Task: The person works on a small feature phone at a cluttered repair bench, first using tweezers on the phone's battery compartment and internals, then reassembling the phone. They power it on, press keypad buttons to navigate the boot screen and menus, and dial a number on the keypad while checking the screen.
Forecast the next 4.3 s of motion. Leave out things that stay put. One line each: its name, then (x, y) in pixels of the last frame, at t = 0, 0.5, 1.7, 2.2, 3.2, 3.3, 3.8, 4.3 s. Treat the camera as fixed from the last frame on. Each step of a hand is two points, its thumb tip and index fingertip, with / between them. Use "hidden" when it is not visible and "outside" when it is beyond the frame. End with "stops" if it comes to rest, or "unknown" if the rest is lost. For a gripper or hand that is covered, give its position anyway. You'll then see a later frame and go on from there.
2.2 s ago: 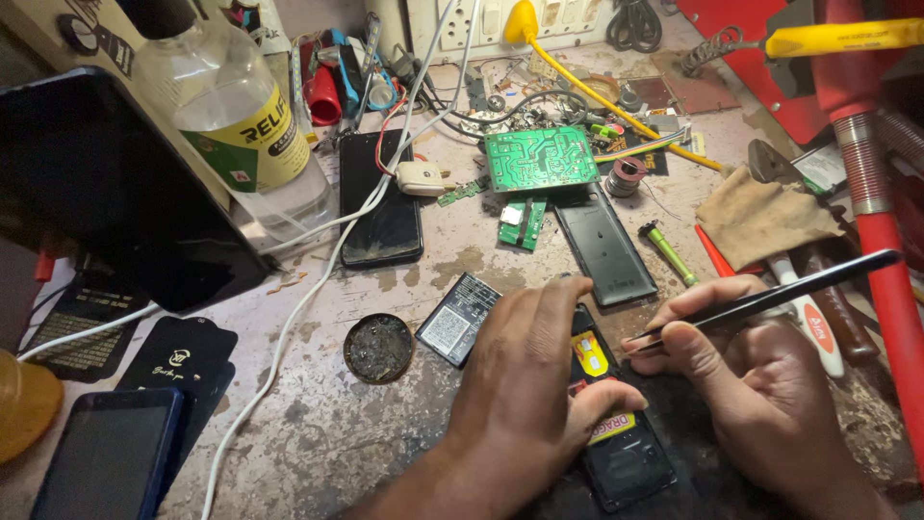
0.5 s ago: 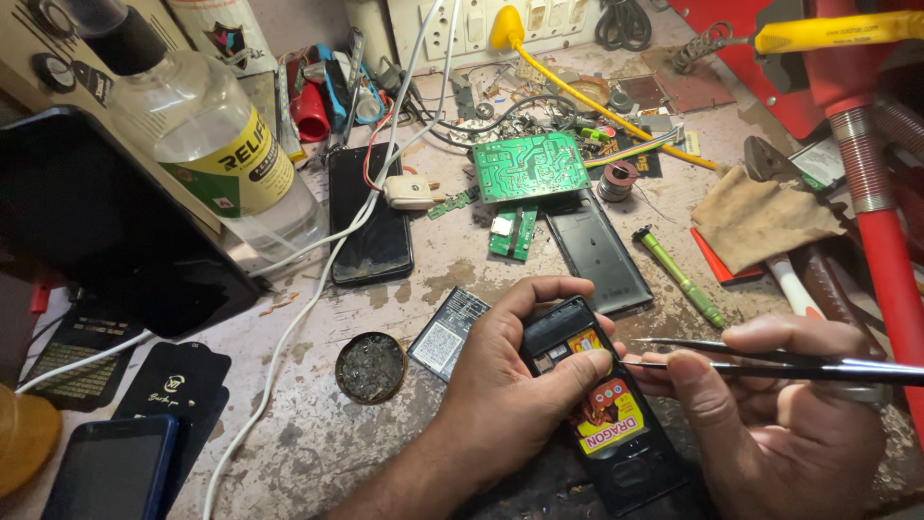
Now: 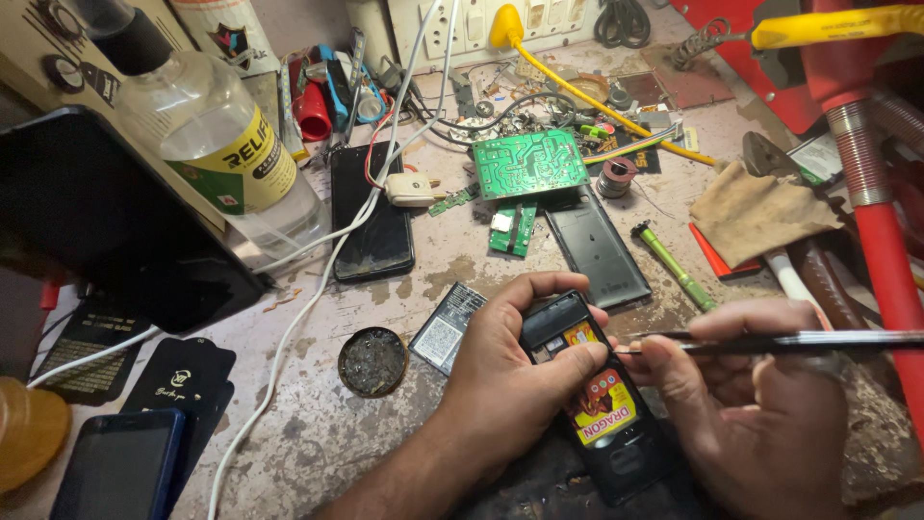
long metal tweezers: (780, 344) (779, 335) (765, 413) (732, 370) (681, 352) (682, 350) (685, 340) (673, 337)
left hand: (599, 349)/(588, 289) (589, 330)/(580, 282) (586, 344)/(578, 348) (585, 339)/(578, 345) (585, 341)/(579, 345) stops
right hand: (660, 348)/(711, 317) (666, 353)/(703, 314) (710, 415)/(711, 380) (749, 396)/(715, 328) (671, 376)/(666, 348) (672, 375)/(668, 348) (665, 365)/(652, 351) (667, 361)/(665, 364)

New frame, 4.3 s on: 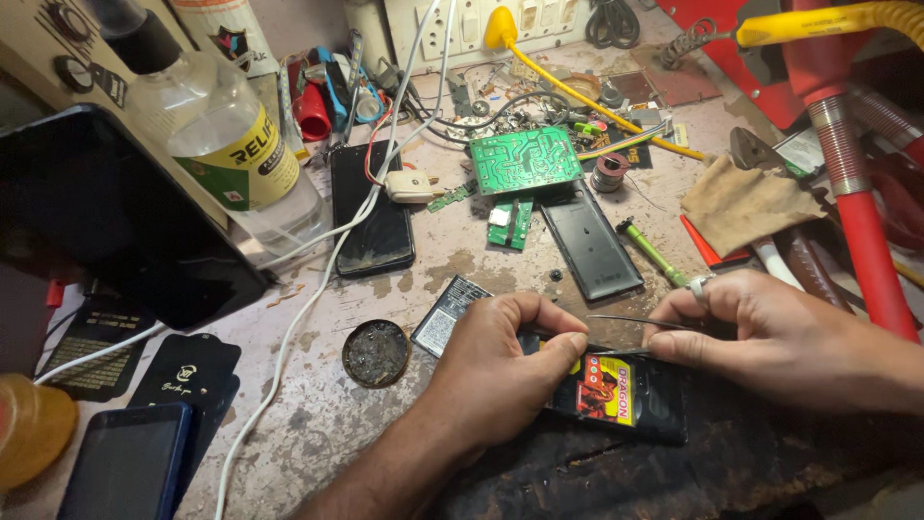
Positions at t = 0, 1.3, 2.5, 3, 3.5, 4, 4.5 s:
black Jio feature phone: (599, 387) (601, 386) (619, 373) (618, 376) (618, 380) (619, 368) (622, 369)
long metal tweezers: (667, 329) (680, 343) (630, 314) stops
left hand: (580, 340)/(574, 342) (584, 339)/(577, 324) (605, 344)/(599, 311) (594, 333)/(609, 318) (599, 338)/(607, 316) (584, 323)/(592, 283) (590, 335)/(593, 287)
right hand: (662, 353)/(660, 356) (662, 365)/(661, 354) (715, 330)/(703, 294) (649, 367)/(643, 332) (647, 363)/(635, 345) (664, 346)/(642, 333) (643, 357)/(648, 331)

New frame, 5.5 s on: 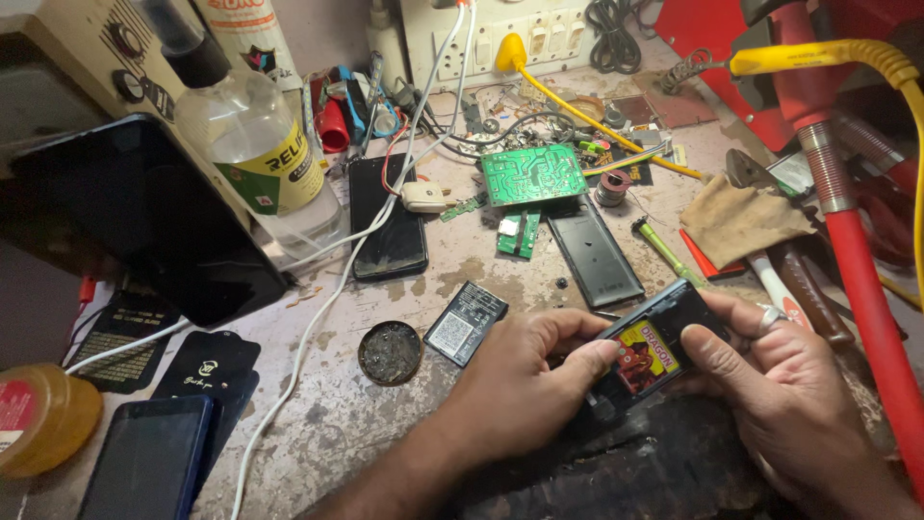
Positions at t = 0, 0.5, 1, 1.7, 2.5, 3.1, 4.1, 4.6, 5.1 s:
black Jio feature phone: (640, 357) (623, 378) (488, 251) (430, 213) (548, 273) (557, 293) (538, 272) (556, 258) (564, 264)
flat black phone battery: (466, 324) (466, 324) (476, 323) (489, 323) (633, 244) (575, 288) (534, 279) hidden hidden
left hand: (610, 355)/(614, 341) (620, 399)/(615, 360) (490, 240)/(484, 216) (382, 198)/(428, 179) (502, 244)/(559, 236) (485, 248)/(587, 268) (476, 238)/(569, 263) (582, 329)/(504, 184) (603, 370)/(510, 183)
right hand: (698, 343)/(674, 311) (654, 324)/(628, 322) (639, 342)/(653, 330) (491, 334)/(501, 273) (685, 203)/(638, 205) (588, 292)/(582, 227) (526, 371)/(512, 318) (582, 299)/(550, 245) (597, 306)/(563, 250)

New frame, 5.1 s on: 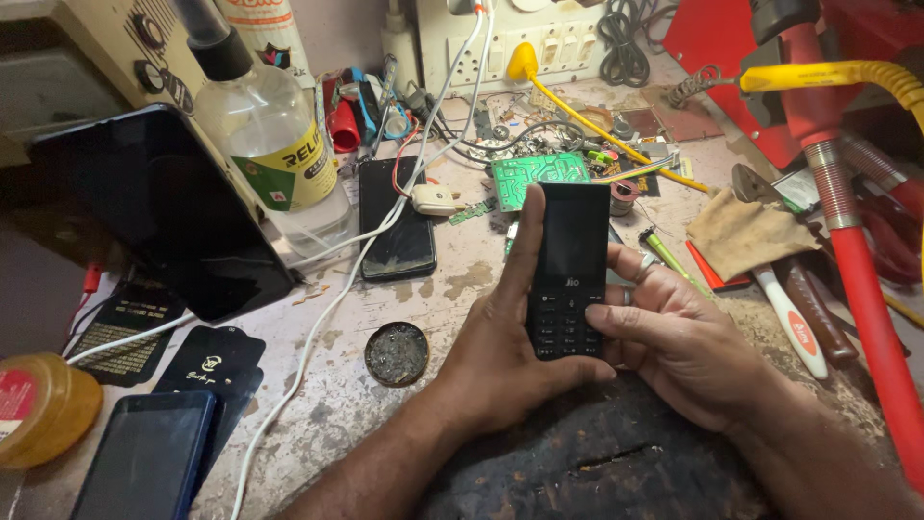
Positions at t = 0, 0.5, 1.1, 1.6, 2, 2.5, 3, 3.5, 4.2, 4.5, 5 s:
black Jio feature phone: (569, 272) (571, 274) (566, 276) (566, 279) (566, 280) (567, 278) (538, 281) (512, 285) (519, 283) (512, 284) (525, 284)
black phone back cover: (607, 259) (607, 259) (607, 259) (607, 259) (607, 259) (607, 259) (607, 259) (610, 255) (615, 244) (546, 281) (527, 267)
left hand: (605, 379)/(518, 190) (592, 371)/(518, 185) (589, 371)/(514, 192) (592, 371)/(512, 195) (591, 372)/(512, 197) (594, 370)/(511, 198) (512, 250)/(541, 259) (565, 291)/(500, 251) (500, 255)/(568, 260) (499, 249)/(567, 256) (548, 279)/(584, 265)
right hand: (600, 314)/(567, 258) (598, 310)/(567, 259) (592, 316)/(563, 261) (588, 318)/(560, 263) (588, 317)/(560, 260) (597, 307)/(562, 264) (581, 303)/(550, 264) (599, 307)/(633, 260) (644, 287)/(652, 251) (545, 370)/(562, 295) (562, 365)/(557, 331)

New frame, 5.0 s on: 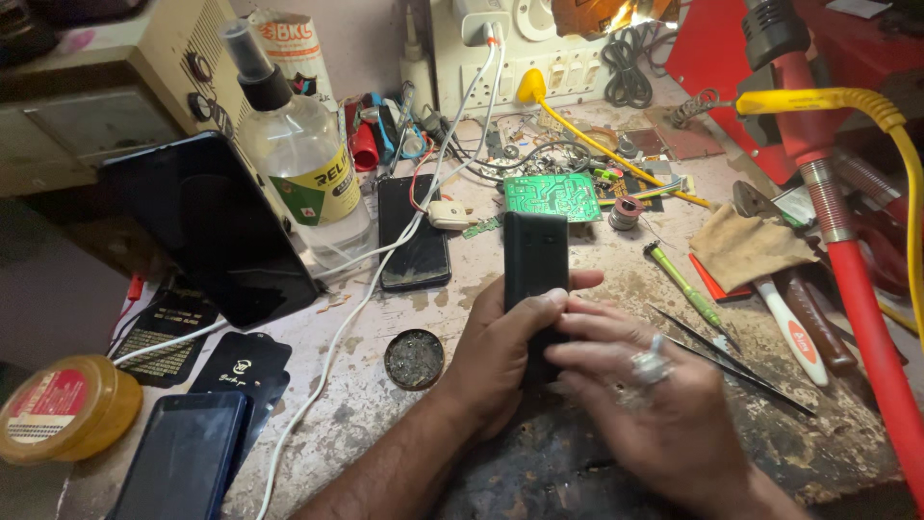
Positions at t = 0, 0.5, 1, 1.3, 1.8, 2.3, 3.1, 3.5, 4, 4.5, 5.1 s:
black Jio feature phone: (534, 295) (628, 350) (565, 284) (571, 277) (554, 285) (536, 295) (530, 282) (541, 284) (543, 291) (539, 292) (547, 294)
black phone back cover: (537, 277) (634, 347) hidden hidden hidden hidden hidden hidden hidden hidden hidden
left hand: (557, 290)/(591, 277) (653, 406)/(669, 362) (593, 311)/(532, 260) (546, 281)/(550, 265) (494, 237)/(534, 240) (497, 242)/(491, 223) (510, 258)/(468, 216) (506, 271)/(483, 209) (506, 273)/(479, 214) (506, 275)/(477, 217) (513, 275)/(481, 215)
right hand: (571, 373)/(566, 341) (697, 215)/(662, 283) (595, 253)/(577, 229) (614, 245)/(581, 240) (548, 353)/(551, 260) (529, 358)/(547, 241) (513, 364)/(542, 211) (525, 380)/(546, 216) (535, 388)/(545, 222) (533, 387)/(547, 220) (541, 388)/(554, 215)

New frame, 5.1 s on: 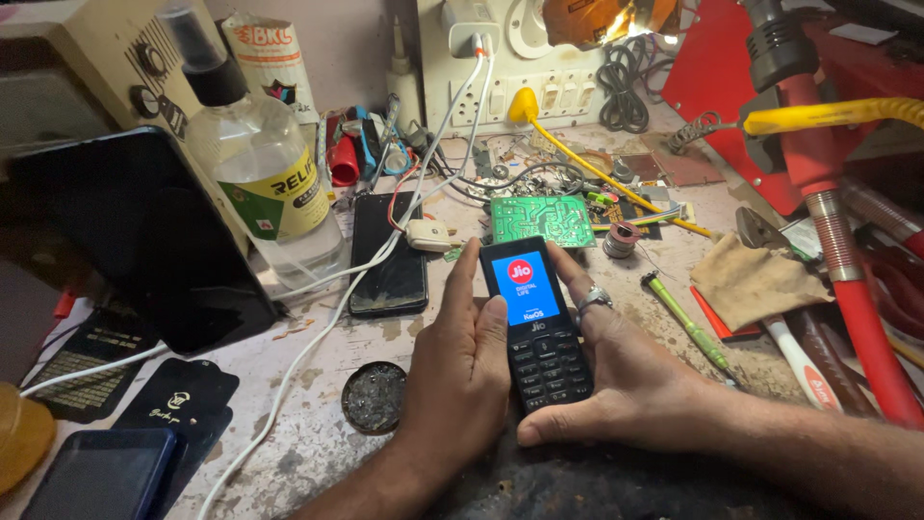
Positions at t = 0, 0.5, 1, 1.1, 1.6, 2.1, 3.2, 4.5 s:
black Jio feature phone: (536, 325) (543, 321) (547, 319) (549, 318) (547, 314) (542, 296) (545, 280) (548, 289)
left hand: (500, 304)/(468, 238) (501, 306)/(474, 236) (504, 304)/(490, 249) (511, 290)/(513, 245) (538, 322)/(516, 278) (528, 314)/(502, 244) (530, 312)/(506, 234) (534, 315)/(525, 238)
right hand: (527, 432)/(545, 241) (536, 432)/(548, 243) (536, 424)/(551, 240) (538, 422)/(553, 240) (533, 425)/(551, 244) (540, 390)/(550, 234) (560, 318)/(534, 259) (589, 318)/(543, 255)

